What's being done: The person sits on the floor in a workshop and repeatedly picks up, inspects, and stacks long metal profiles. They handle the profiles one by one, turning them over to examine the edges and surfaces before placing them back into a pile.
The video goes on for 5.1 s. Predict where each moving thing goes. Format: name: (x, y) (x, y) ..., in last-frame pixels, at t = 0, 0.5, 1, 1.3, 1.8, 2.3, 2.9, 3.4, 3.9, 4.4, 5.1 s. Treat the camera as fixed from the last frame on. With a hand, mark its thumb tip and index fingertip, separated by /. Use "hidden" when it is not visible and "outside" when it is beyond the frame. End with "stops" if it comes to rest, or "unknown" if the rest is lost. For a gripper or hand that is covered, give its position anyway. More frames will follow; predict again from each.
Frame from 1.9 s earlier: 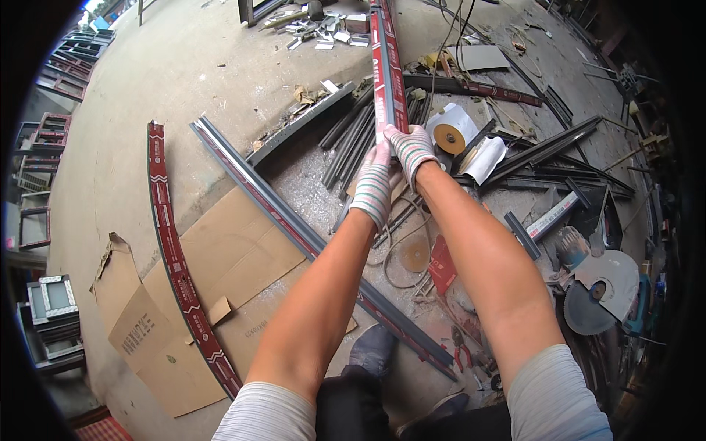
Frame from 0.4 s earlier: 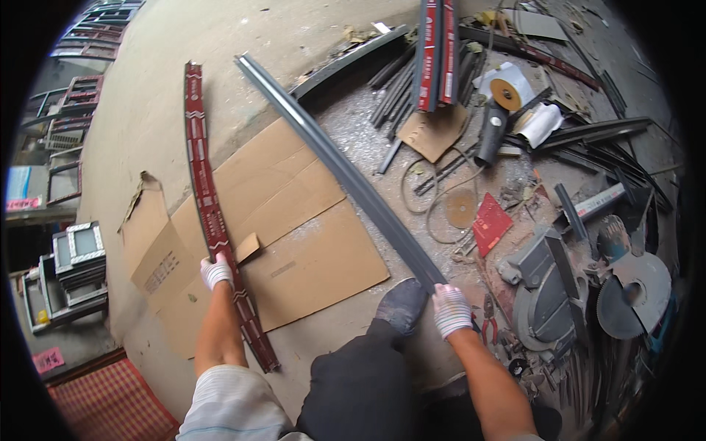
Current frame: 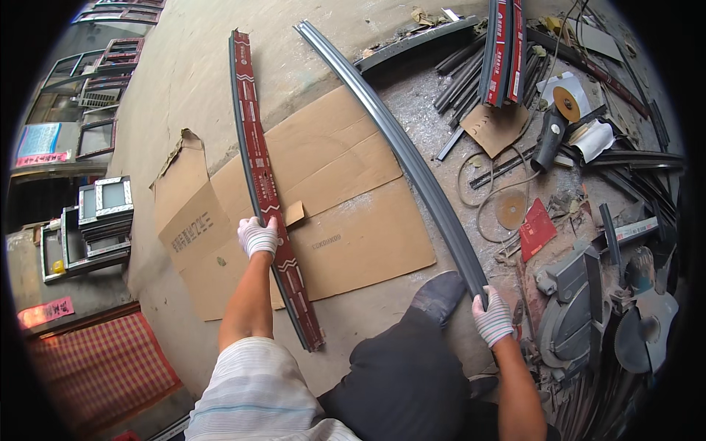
wide dark grey metal profile with red film: (265, 193) (272, 195) (271, 197) (291, 190) (291, 193) (225, 174) (222, 45) (571, 368) hidden hidden outside
narrow dark grey metal profile with red film: (410, 162) (418, 168) (419, 174) (415, 166) (417, 170) (479, 176) hidden hidden hidden (545, 440) (490, 410)
grey ribbed metal profile: (415, 157) (425, 164) (425, 167) (421, 158) (421, 164) (434, 193) stops
left hand: (273, 219)/(261, 226) (255, 208)/(265, 214) (277, 198)/(280, 208) (299, 191)/(286, 195) (290, 176)/(273, 183) (211, 131)/(200, 147) (119, 43)/(130, 51) (388, 97)/(407, 96) outside outside outside
right hand: (478, 296)/(485, 288) (477, 295)/(481, 292) (491, 294)/(493, 284) (489, 294)/(493, 273) (484, 294)/(494, 287) (525, 315)/(539, 302) unknown

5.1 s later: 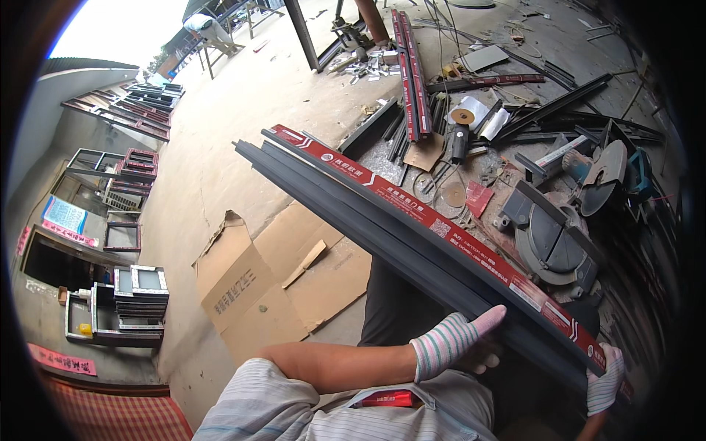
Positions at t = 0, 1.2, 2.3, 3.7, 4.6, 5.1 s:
wide dark grey metal profile with red film: (436, 270) (407, 266) (390, 271) (510, 349) (505, 322) (518, 330)
narrow dark grey metal profile with red film: (447, 234) (416, 241) (401, 258) (525, 336) (523, 309) (534, 316)
left hand: (504, 308)/(495, 341) (502, 316)/(492, 288) (458, 333)/(479, 291) (446, 316)/(480, 282) (386, 254)/(421, 217) (447, 276)/(453, 236)
right hand: (591, 365)/(604, 347) (584, 375)/(591, 351) (562, 394)/(578, 367) (547, 389)/(575, 369) (544, 368)/(572, 347) (545, 370)/(569, 351)

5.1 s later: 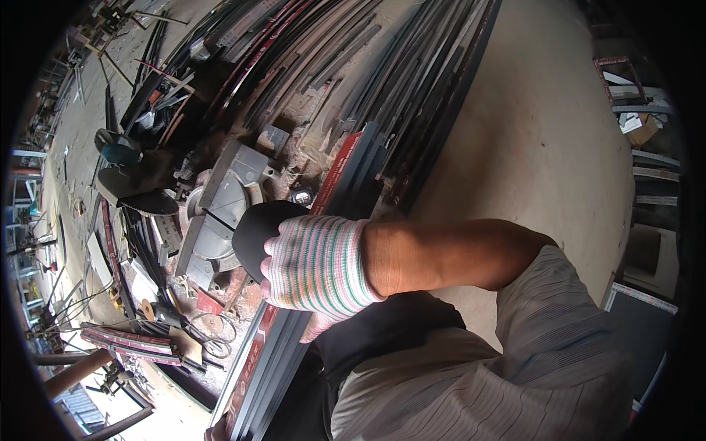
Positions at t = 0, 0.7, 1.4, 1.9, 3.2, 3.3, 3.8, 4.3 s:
wide dark grey metal profile with red film: (276, 364) (273, 372) (271, 378) (270, 379) (271, 375) (275, 370) (278, 363) (275, 371)
narrow dark grey metal profile with red film: (259, 342) (257, 349) (254, 356) (253, 356) (255, 354) (257, 351) (256, 344) (253, 355)
left hand: outside/(221, 419) (230, 438)/(225, 425) (226, 436)/(224, 425) (225, 434)/(224, 426) (254, 435)/(220, 410) (253, 435)/(220, 411) (252, 438)/(216, 417) outside/(213, 421)
right hand: (312, 331)/(289, 281) (298, 346)/(289, 287) (297, 346)/(292, 286) (295, 346)/(294, 286) (300, 340)/(290, 290) (313, 328)/(294, 282) (326, 304)/(306, 250) (322, 306)/(308, 252)

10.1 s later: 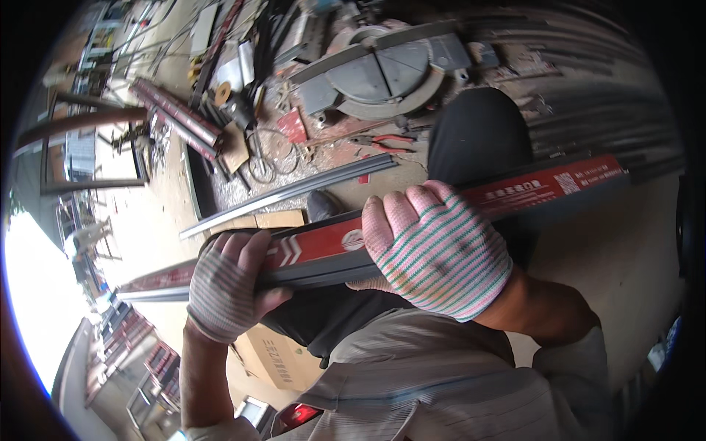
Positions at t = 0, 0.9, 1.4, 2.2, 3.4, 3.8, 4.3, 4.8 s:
wide dark grey metal profile with red film: (325, 271) (262, 285) (217, 258) (320, 204) (370, 169) (368, 172) (357, 181) (294, 180)
narrow dark grey metal profile with red film: (322, 243) (254, 265) (202, 238) (302, 175) (352, 137) (349, 139) (342, 149) (280, 162)
left hand: (295, 296)/(266, 233) (261, 302)/(218, 259) (202, 301)/(165, 274) (277, 278)/(234, 248) (259, 258)/(242, 240) (252, 255)/(237, 241) (250, 256)/(236, 241) (232, 265)/(207, 240)
right hand: (363, 269)/(383, 205) (387, 266)/(373, 204) (567, 186)/(575, 96) (624, 155)/(614, 114) (633, 154)/(605, 100) (632, 153)/(606, 101) (628, 155)/(608, 112) (623, 161)/(606, 120)

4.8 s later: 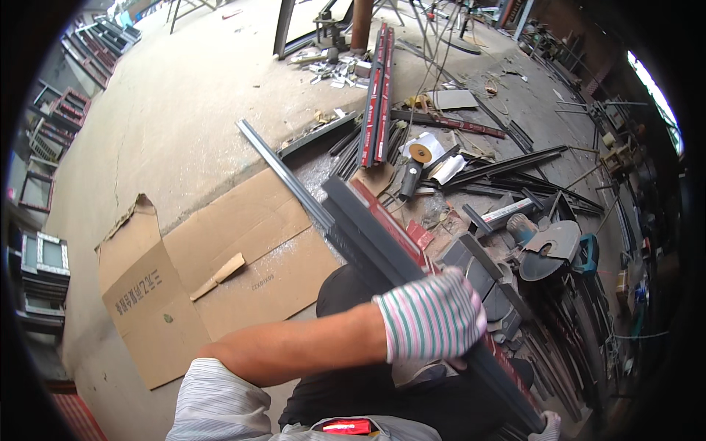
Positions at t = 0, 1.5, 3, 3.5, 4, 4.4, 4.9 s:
wide dark grey metal profile with red film: (425, 292) (465, 243) (395, 197) (424, 220) (448, 97) (369, 36) (485, 298)
narrow dark grey metal profile with red film: (436, 276) (475, 232) (407, 194) (432, 206) (454, 103) (403, 24) (502, 272)
left hand: (461, 341)/(463, 305) (453, 233)/(470, 218) (400, 214)/(411, 208) (397, 214)/(410, 187) (522, 53)/(504, 21) unknown
right hand: (535, 432)/(544, 413) (563, 407)/(584, 387) (433, 340)/(450, 330) (570, 321)/(581, 296) (610, 292)/(632, 272) (493, 307)/(538, 277) (535, 352)/(575, 328)

